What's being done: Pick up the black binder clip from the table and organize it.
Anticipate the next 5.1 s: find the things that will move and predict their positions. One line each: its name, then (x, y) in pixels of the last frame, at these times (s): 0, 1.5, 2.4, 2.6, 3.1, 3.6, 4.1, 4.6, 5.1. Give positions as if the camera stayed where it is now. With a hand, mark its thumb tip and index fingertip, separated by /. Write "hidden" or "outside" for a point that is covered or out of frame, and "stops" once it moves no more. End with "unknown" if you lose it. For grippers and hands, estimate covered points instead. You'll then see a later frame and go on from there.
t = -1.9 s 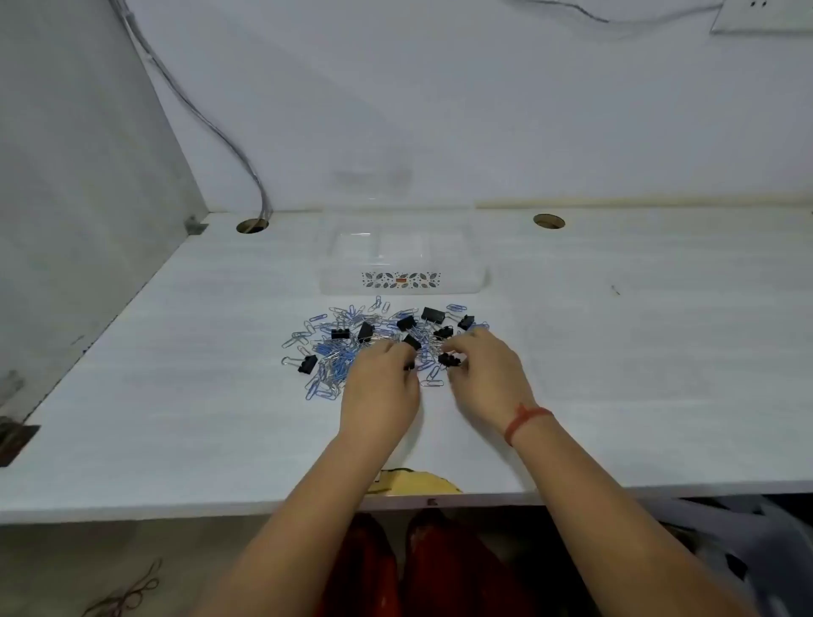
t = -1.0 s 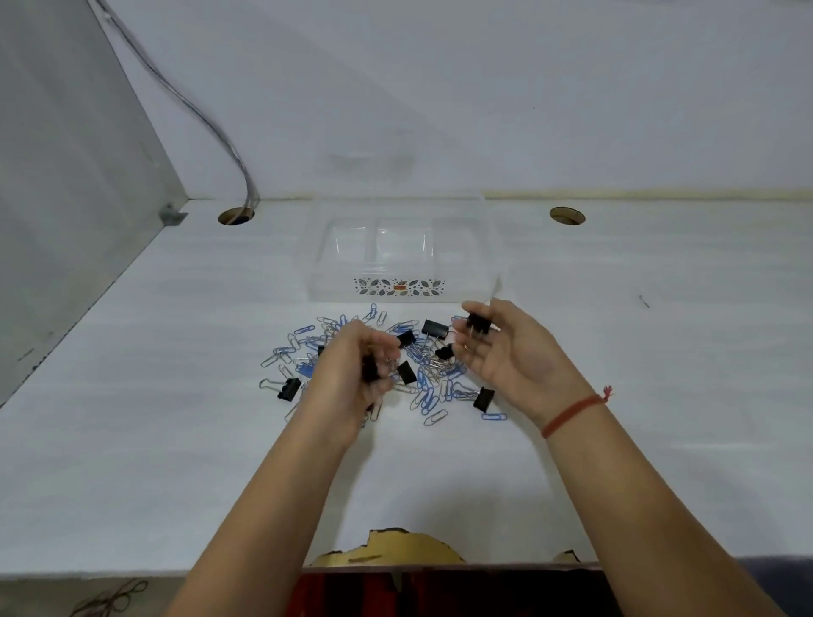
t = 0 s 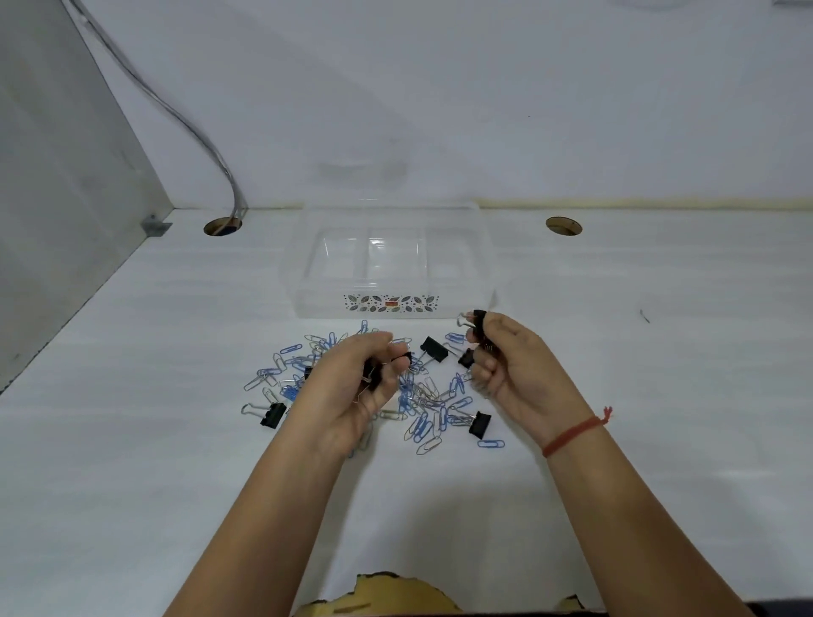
bunch of black binder clips: (480, 328) (463, 370) (519, 508) (512, 504) stops
bunch of black binder clips: (273, 415) (273, 415) (273, 415) (273, 415) (273, 415) (273, 415) (273, 415) (342, 381) (316, 394)
left hand: (392, 340)/(393, 343) (358, 353)/(367, 352) (459, 438)/(507, 442) (454, 433)/(488, 441) (463, 426)/(475, 415) (475, 421)/(483, 407) (430, 367)/(439, 358) (348, 405)/(347, 391) (317, 421)/(332, 424)
right hand: (477, 318)/(466, 319) (447, 368)/(429, 338) (568, 439)/(518, 445) (578, 428)/(526, 436) (551, 403)/(529, 402) (525, 398)/(494, 384) (469, 360)/(460, 350) (395, 350)/(408, 362) (333, 376)/(336, 364)

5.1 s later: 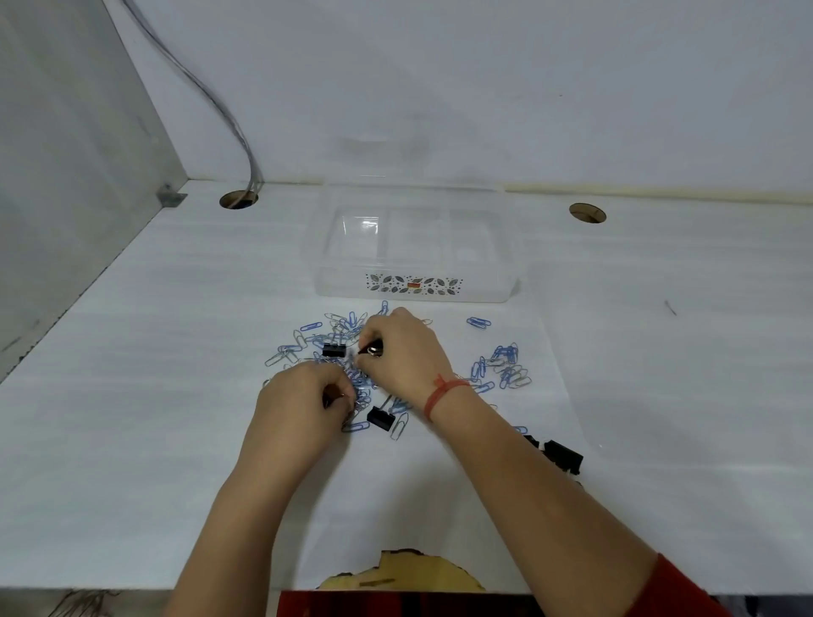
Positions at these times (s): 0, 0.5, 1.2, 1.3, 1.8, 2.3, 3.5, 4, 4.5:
bunch of black binder clips: (352, 373) (359, 382) (352, 377) (346, 379) (330, 355) (325, 367) (291, 377) (163, 405) (158, 404)
left hand: (340, 400)/(355, 403) (367, 421)/(372, 392) (314, 377)/(324, 396) (313, 365)/(312, 394) (295, 380)/(314, 369) (295, 387)/(292, 372) (216, 367)/(228, 362) outside/(93, 370) (67, 403)/(97, 376)
right hand: (354, 356)/(357, 344) (378, 355)/(384, 339) (388, 348)/(383, 333) (376, 345)/(366, 326) (342, 348)/(315, 340) (339, 330)/(342, 335) (372, 308)/(317, 317) (191, 329)/(147, 347) (171, 377)/(133, 354)

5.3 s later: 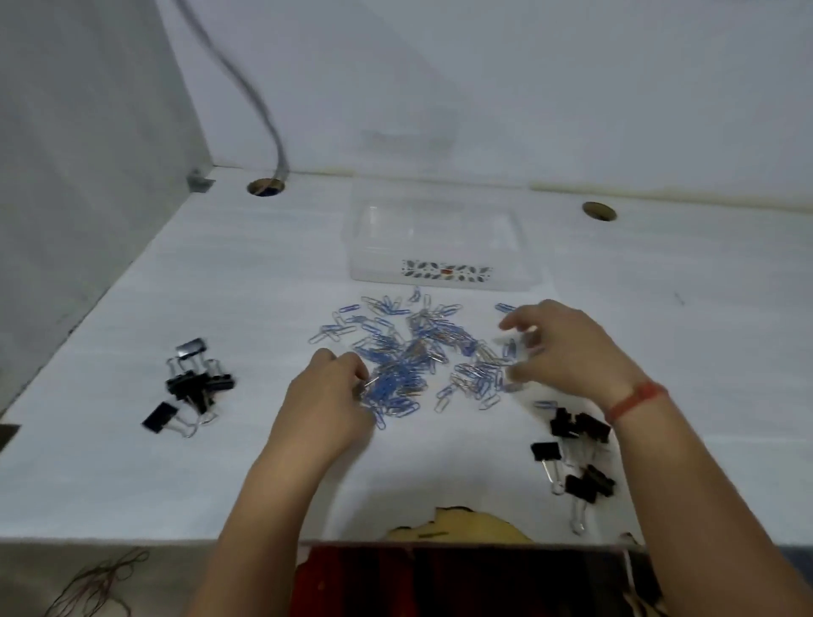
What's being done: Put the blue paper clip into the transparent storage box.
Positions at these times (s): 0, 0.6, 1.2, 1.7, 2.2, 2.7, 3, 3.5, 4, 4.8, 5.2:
bunch of blue and silver paper clips: (409, 356) (470, 356) (462, 357) (444, 361) (442, 362) (429, 356) (432, 355) (430, 368) (440, 372) (443, 322) (459, 283)
left hand: (368, 409)/(370, 374) (442, 382)/(454, 362) (363, 356)/(344, 320) (367, 335)/(374, 308) (374, 310)/(376, 295) (382, 301)/(399, 287) (386, 308)/(409, 311) (379, 306)/(394, 291) (409, 374)/(410, 303) (419, 327)/(433, 312) (439, 293)/(449, 284)
right hand: (508, 376)/(498, 329) (554, 396)/(546, 382) (522, 351)/(525, 345) (526, 314)/(525, 306) (480, 301)/(465, 292) (436, 298)/(416, 278) (442, 303)/(416, 311) (438, 300)/(420, 289) (493, 401)/(461, 331) (456, 325)/(442, 316) (471, 302)/(456, 292)

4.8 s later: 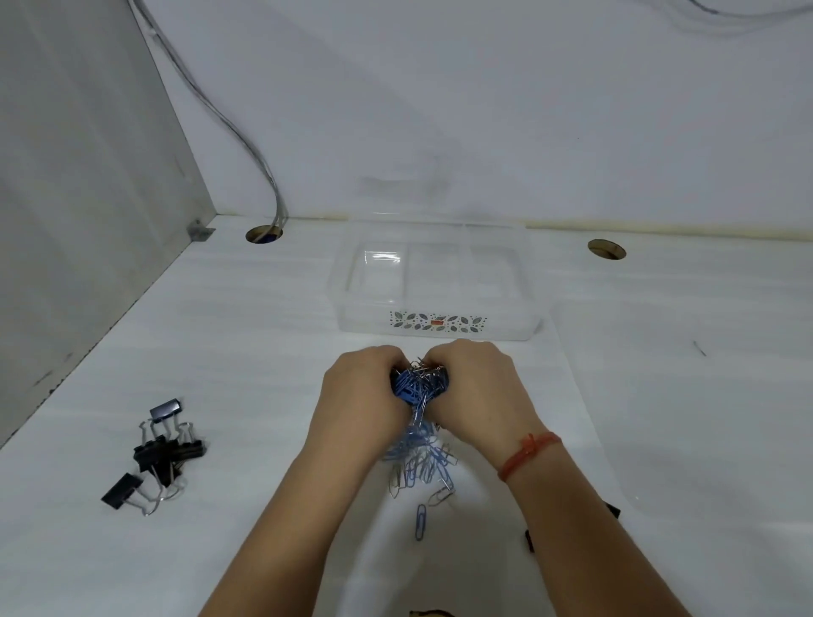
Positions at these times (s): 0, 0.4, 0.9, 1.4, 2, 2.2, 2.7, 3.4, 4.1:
bunch of blue and silver paper clips: (418, 385) (433, 345) (443, 256) (437, 294) stops
left hand: (394, 390)/(411, 373) (414, 355)/(426, 343) (432, 270)/(437, 263) (422, 293)/(439, 287) (363, 504)/(354, 401) (391, 539)/(363, 419) (390, 440)/(394, 416) (429, 256)/(435, 248) (386, 361)/(400, 361)
right hand: (434, 388)/(420, 376) (448, 363)/(433, 352) (449, 267)/(447, 267) (480, 290)/(464, 285) (455, 452)/(424, 401) (453, 547)/(440, 424) (407, 433)/(406, 418) (446, 261)/(449, 253) (443, 376)/(418, 368)

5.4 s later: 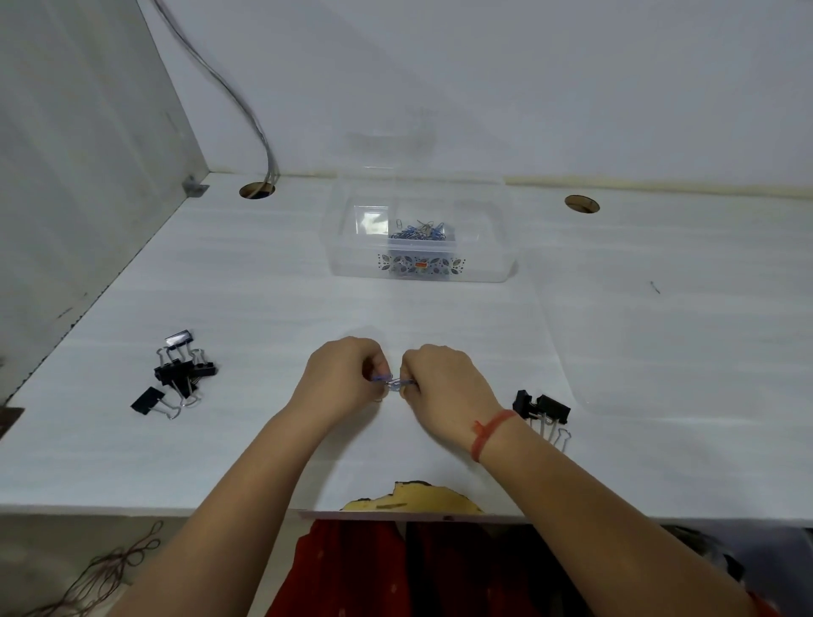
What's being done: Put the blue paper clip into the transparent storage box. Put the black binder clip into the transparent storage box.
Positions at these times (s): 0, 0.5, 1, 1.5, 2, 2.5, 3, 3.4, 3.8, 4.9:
bunch of black binder clips: (542, 411) (542, 411) (542, 411) (542, 411) (542, 411) (542, 411) (542, 411) (542, 411) (542, 411) (488, 352)
left hand: (377, 392)/(386, 385) (367, 357)/(381, 352) (371, 395)/(367, 386) (365, 365)/(390, 358) (387, 368)/(391, 364) (400, 378)/(408, 376) (377, 195)/(403, 202) (406, 179)/(417, 190) (495, 361)/(498, 351) (384, 356)/(399, 347)
right hand: (411, 372)/(408, 374) (425, 368)/(417, 343) (420, 386)/(431, 387) (433, 335)/(434, 330) (465, 345)/(477, 328) (457, 351)/(462, 337) (455, 187)/(447, 173) (441, 193)/(429, 190) (533, 312)/(520, 295) (486, 321)/(479, 324)

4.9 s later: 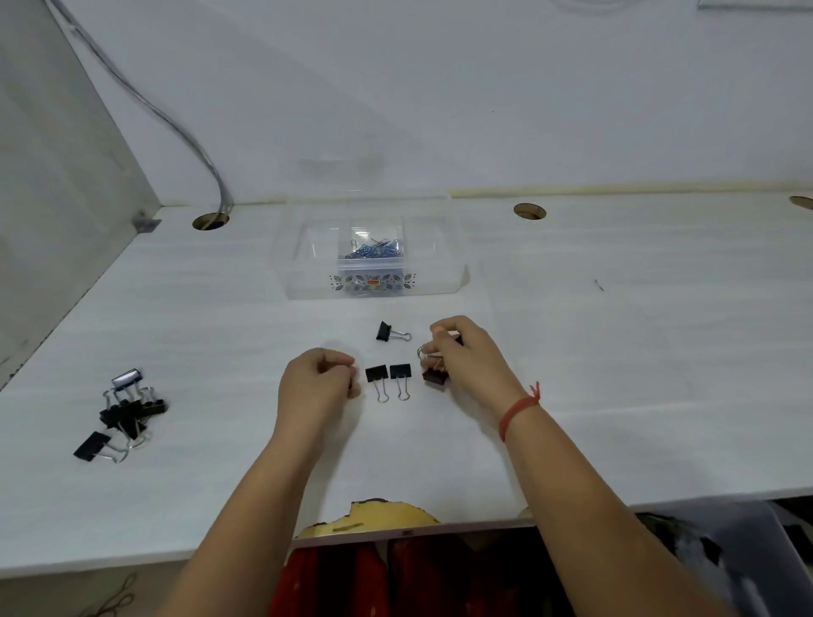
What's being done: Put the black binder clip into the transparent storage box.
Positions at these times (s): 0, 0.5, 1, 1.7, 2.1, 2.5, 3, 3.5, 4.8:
bunch of black binder clips: (429, 363) (431, 373) (457, 355) (451, 330) (455, 298) (442, 214) (426, 244) stops
bunch of black binder clips: (126, 415) (126, 415) (126, 415) (126, 415) (126, 415) (126, 415) (126, 415) (160, 404) (368, 392)
left hand: (336, 377)/(351, 366) (378, 374)/(372, 368) (341, 345)/(350, 344) (391, 336)/(378, 329) (378, 314)/(387, 294) (398, 184)/(420, 193) (397, 222)/(405, 222) (128, 428)/(120, 402) (291, 392)/(299, 379)
right hand: (435, 332)/(427, 336) (428, 378)/(422, 365) (473, 315)/(452, 328) (447, 307)/(445, 323) (453, 270)/(451, 277) (450, 169)/(432, 191) (440, 219)/(429, 218) (189, 416)/(173, 386) (390, 349)/(400, 351)

